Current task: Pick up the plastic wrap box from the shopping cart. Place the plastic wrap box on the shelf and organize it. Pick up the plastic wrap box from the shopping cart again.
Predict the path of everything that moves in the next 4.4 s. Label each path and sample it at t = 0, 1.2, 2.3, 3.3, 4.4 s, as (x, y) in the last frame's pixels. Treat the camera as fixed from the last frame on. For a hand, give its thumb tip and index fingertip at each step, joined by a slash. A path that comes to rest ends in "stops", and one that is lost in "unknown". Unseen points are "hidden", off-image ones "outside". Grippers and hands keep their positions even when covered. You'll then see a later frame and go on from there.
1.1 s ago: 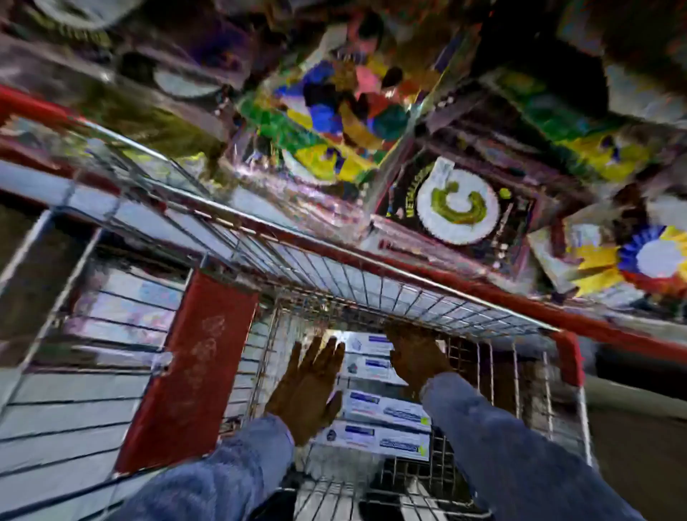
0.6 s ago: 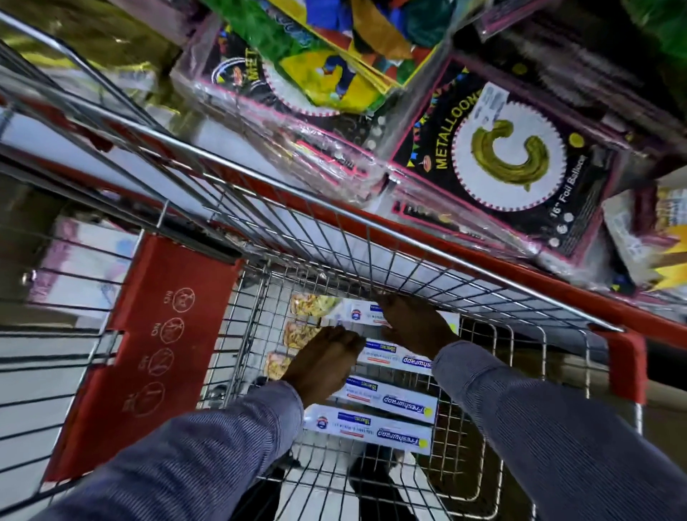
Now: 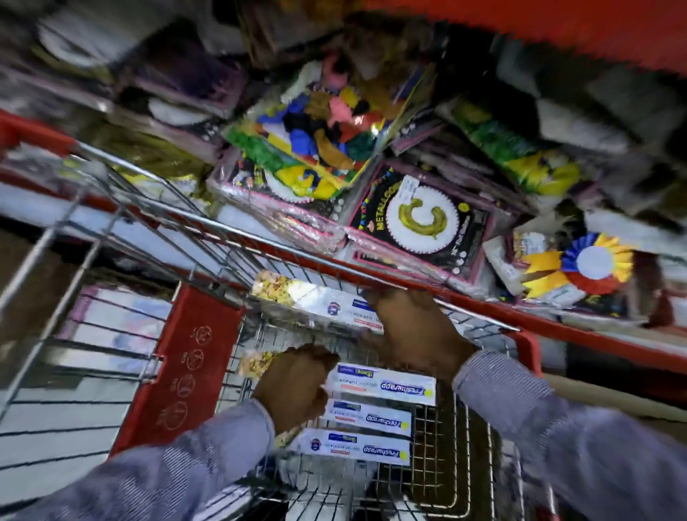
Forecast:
white Freshwrapp box: (338, 306) outside outside outside hidden
white Freshwrapp box: (338, 377) outside outside outside hidden
white Freshwrapp box: (338, 444) hidden hidden hidden (323, 442)
left hand: (314, 401)/(329, 370) outside outside outside (292, 465)/(304, 436)
right hand: (357, 333)/(360, 303) outside outside outside (351, 422)/(348, 394)

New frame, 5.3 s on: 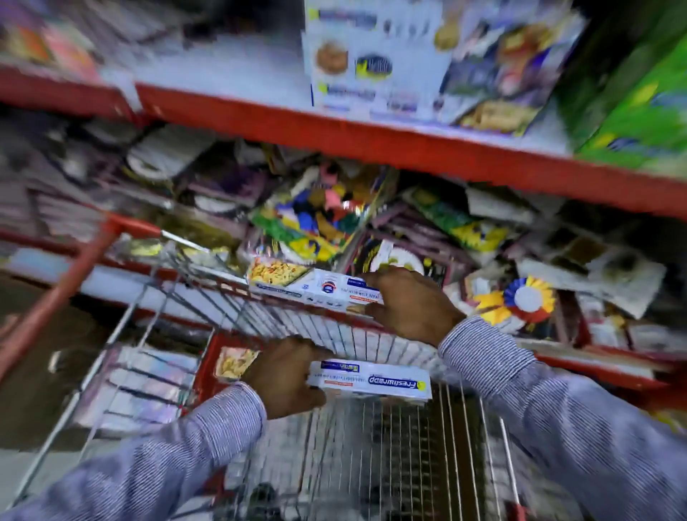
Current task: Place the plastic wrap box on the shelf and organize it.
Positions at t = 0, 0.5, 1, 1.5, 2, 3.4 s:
white Freshwrapp box: (335, 291) (387, 64) outside outside outside outside
white Freshwrapp box: (324, 376) (362, 170) (402, 52) outside (444, 16) outside
left hand: (325, 392)/(330, 364) (392, 189)/(372, 142) (434, 43)/(418, 21) outside outside outside
right hand: (362, 305)/(359, 285) (429, 74)/(431, 57) outside outside outside outside

